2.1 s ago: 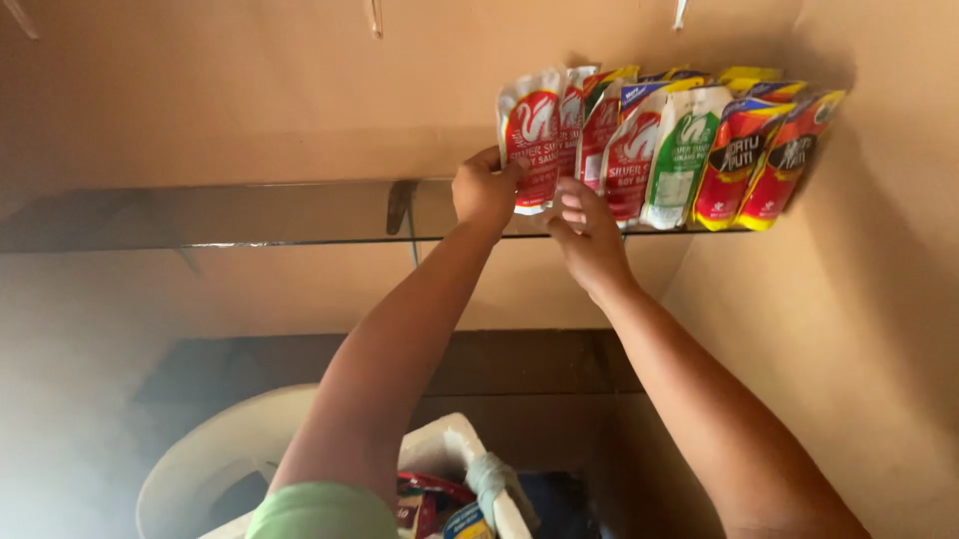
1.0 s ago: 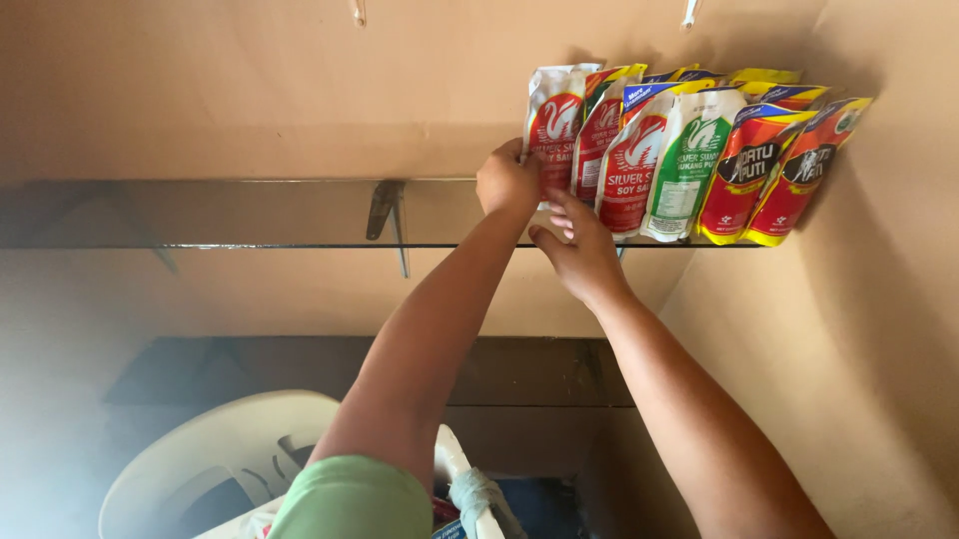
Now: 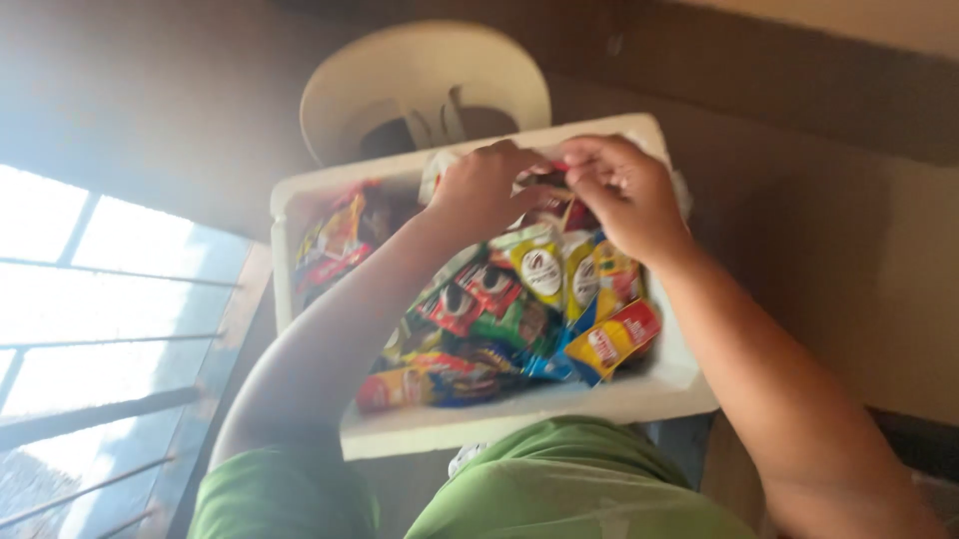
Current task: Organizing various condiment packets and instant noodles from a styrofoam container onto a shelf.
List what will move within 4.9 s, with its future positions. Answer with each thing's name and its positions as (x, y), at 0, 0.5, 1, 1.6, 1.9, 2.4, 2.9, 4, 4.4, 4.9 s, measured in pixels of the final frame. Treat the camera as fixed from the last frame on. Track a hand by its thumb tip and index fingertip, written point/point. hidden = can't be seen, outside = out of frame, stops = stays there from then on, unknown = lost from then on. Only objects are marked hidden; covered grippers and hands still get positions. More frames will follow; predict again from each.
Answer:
red and white Silver Swan soy sauce pouch: (437, 174) (476, 175) (458, 220) (512, 200) (597, 145) outside outside outside outside hidden
left hand: (542, 200)/(544, 173) (506, 281)/(512, 258) (461, 217)/(476, 218) (488, 196)/(506, 191) (591, 205)/(580, 176) outside outside outside outside outside
right hand: (573, 178)/(567, 152) (508, 199)/(514, 146) (483, 259)/(476, 251) (537, 241)/(524, 218) (635, 185)/(615, 162) outside outside outside outside outside

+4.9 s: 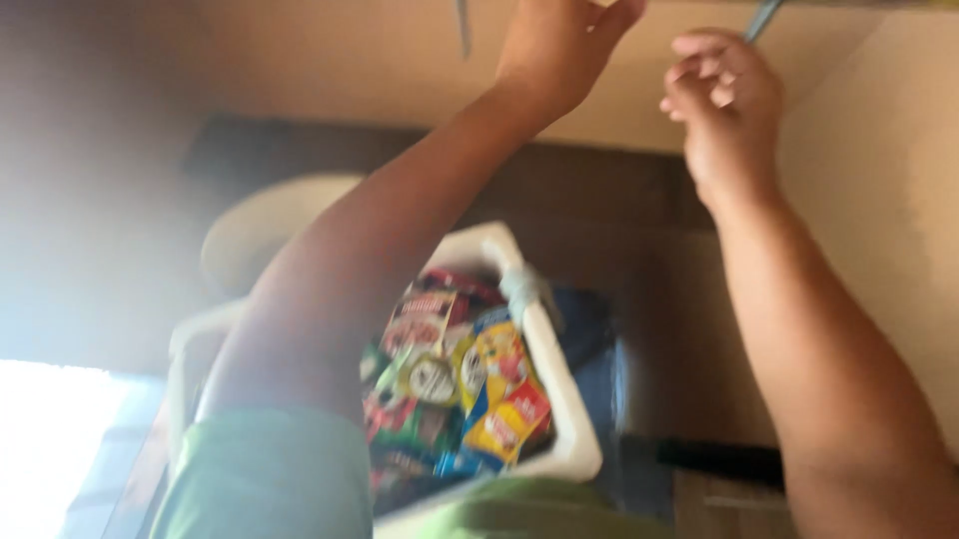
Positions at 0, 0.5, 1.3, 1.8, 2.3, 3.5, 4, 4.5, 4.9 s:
green Del Monte tomato sauce pouch: (373, 367) (373, 367) (371, 318) (376, 323) (376, 323) (455, 243) outside outside outside
olive and white Patis fish sauce pouch: (429, 379) (429, 379) (448, 356) (463, 360) (463, 360) hidden hidden hidden hidden
left hand: (637, 7)/outside (437, 316)/(435, 296) (369, 375)/(374, 332) (371, 373)/(386, 348) (377, 355)/(396, 338) (417, 254)/(446, 248) (551, 12)/outside outside outside
right hand: (671, 77)/(676, 52) (476, 319)/(474, 307) (474, 360)/(465, 342) (480, 334)/(464, 318) (460, 330)/(448, 312) (492, 261)/(474, 244) (588, 35)/outside (554, 1)/outside outside

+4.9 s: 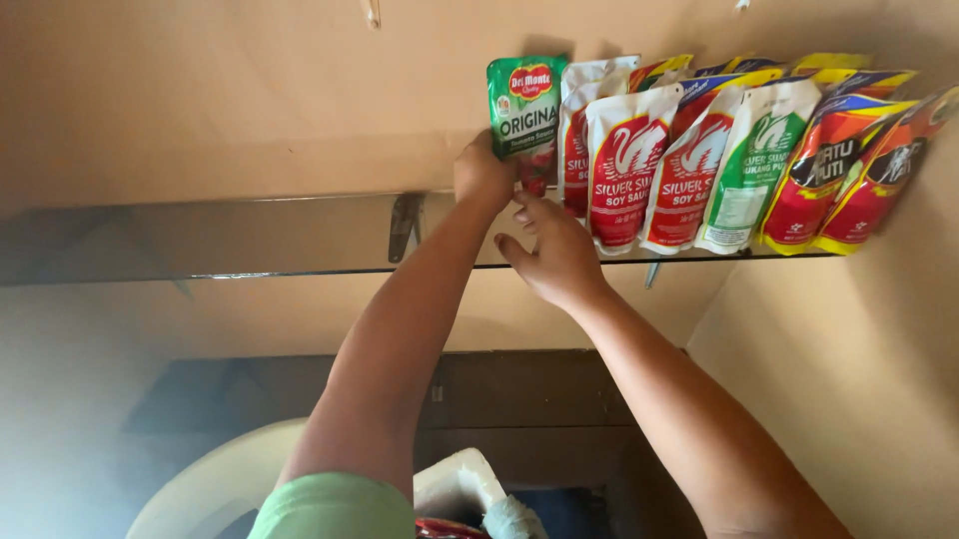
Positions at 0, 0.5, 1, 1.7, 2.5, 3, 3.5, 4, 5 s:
green Del Monte tomato sauce pouch: (526, 120) (540, 134) hidden hidden hidden hidden hidden hidden hidden
green Del Monte tomato sauce pouch: hidden hidden hidden hidden hidden hidden outside outside (438, 484)
left hand: (518, 160)/(502, 143) (522, 156)/(514, 139) (504, 279)/(507, 268) outside outside outside outside outside outside
right hand: (500, 241)/(516, 192) (509, 246)/(519, 195) (532, 310)/(528, 282) outside outside outside outside outside/(394, 522) (464, 444)/(454, 430)

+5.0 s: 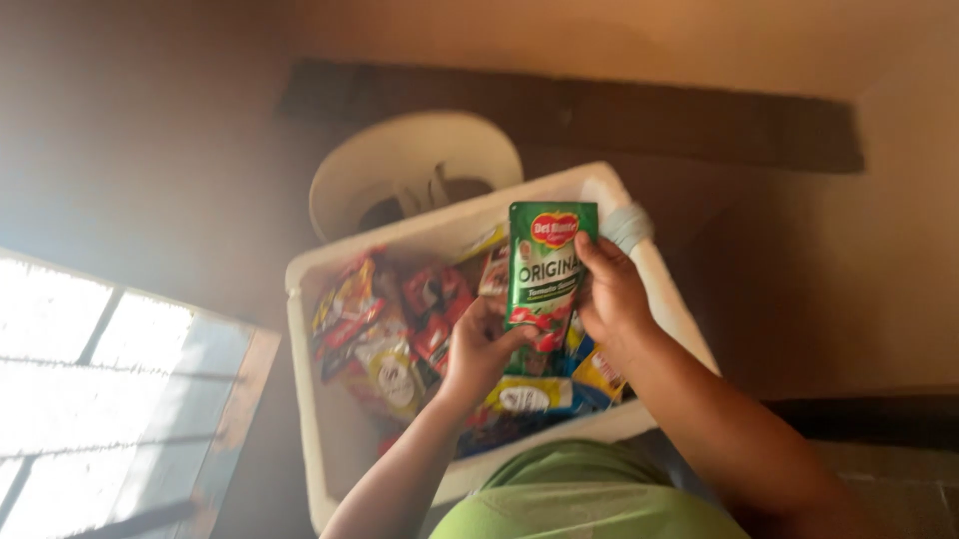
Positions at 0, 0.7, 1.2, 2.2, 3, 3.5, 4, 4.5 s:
green Del Monte tomato sauce pouch: (548, 273) outside outside hidden hidden hidden hidden hidden
olive and white Patis fish sauce pouch: (485, 241) (485, 241) (485, 241) (485, 241) (485, 241) (485, 241) (503, 235) (521, 252)
blue, yellow and red sauce pouch: (594, 293) (594, 293) (594, 293) (594, 293) (594, 293) (594, 293) (605, 275) (607, 275)
left hand: (536, 333)/(515, 320) outside outside (572, 187)/(573, 158) (510, 390)/(510, 379) (510, 341)/(509, 329) (497, 262)/(500, 250) (506, 291)/(515, 276)
right hand: (585, 236)/(572, 223) outside outside (645, 152)/(647, 140) (556, 403)/(558, 397) (549, 360)/(542, 345) (595, 336)/(597, 300) (589, 327)/(613, 273)

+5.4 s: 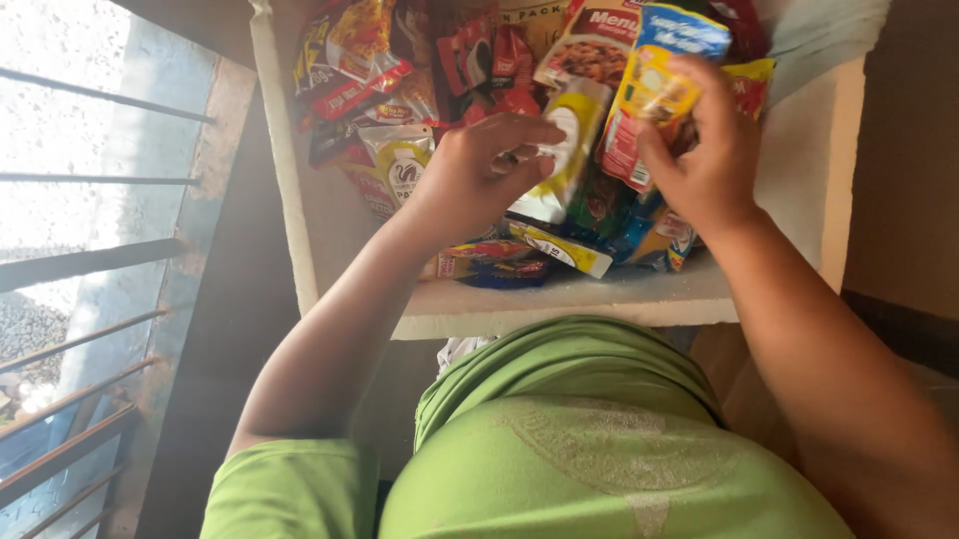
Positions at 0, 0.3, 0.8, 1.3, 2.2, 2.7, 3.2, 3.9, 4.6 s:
red and yellow Papa banana ketchup pouch: hidden hidden (573, 228) (666, 71) hidden hidden hidden hidden hidden
red and yellow Papa banana ketchup pouch: (749, 90) (749, 90) (749, 90) (749, 90) (749, 90) (749, 90) (749, 90) (749, 90) (733, 162)
olive and white Patis fish sauce pouch: (562, 150) (588, 153) stops
blue, yellow and red sauce pouch: (659, 93) (613, 121) (631, 179) stops
blue, yellow and red sauce pouch: hidden hidden (701, 203) (701, 203) (701, 203) (701, 203) (701, 203) (656, 209) (629, 254)
left hand: (545, 166)/(555, 132) (473, 267)/(467, 248) (585, 204)/(578, 190) outside unknown
right hand: (640, 124)/(675, 65) (624, 159)/(626, 111) (559, 260)/(547, 220) (690, 139)/(658, 120) outside outside (700, 172)/(701, 154) (678, 216)/(661, 183) (722, 139)/(753, 121)

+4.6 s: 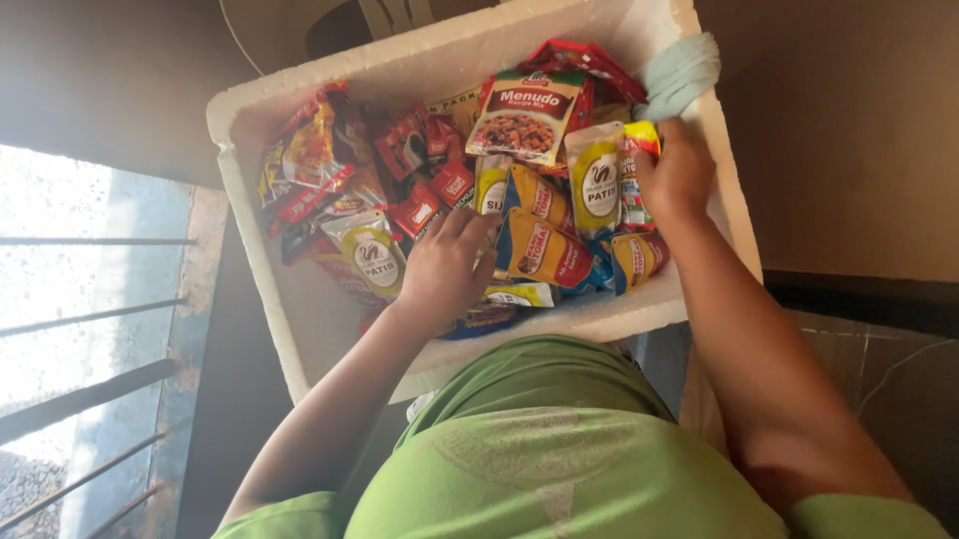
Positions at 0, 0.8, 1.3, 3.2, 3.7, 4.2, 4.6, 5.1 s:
red and yellow Papa banana ketchup pouch: (638, 172) (708, 133) outside hidden hidden hidden hidden hidden
olive and white Patis fish sauce pouch: (491, 192) (491, 192) (491, 192) (491, 192) (491, 192) (463, 167) (413, 126) (554, 201)
blue, yellow and red sauce pouch: (545, 252) (545, 252) (545, 252) (545, 252) (545, 252) (522, 227) (536, 232) (572, 262)
left hand: (487, 254)/(495, 218) (574, 138)/(569, 107) outside unknown
right hand: (638, 152)/(659, 132) (701, 74)/(702, 67) outside outside (561, 219)/(555, 194) (545, 261)/(552, 221) (543, 226)/(543, 190) (539, 234)/(536, 214)

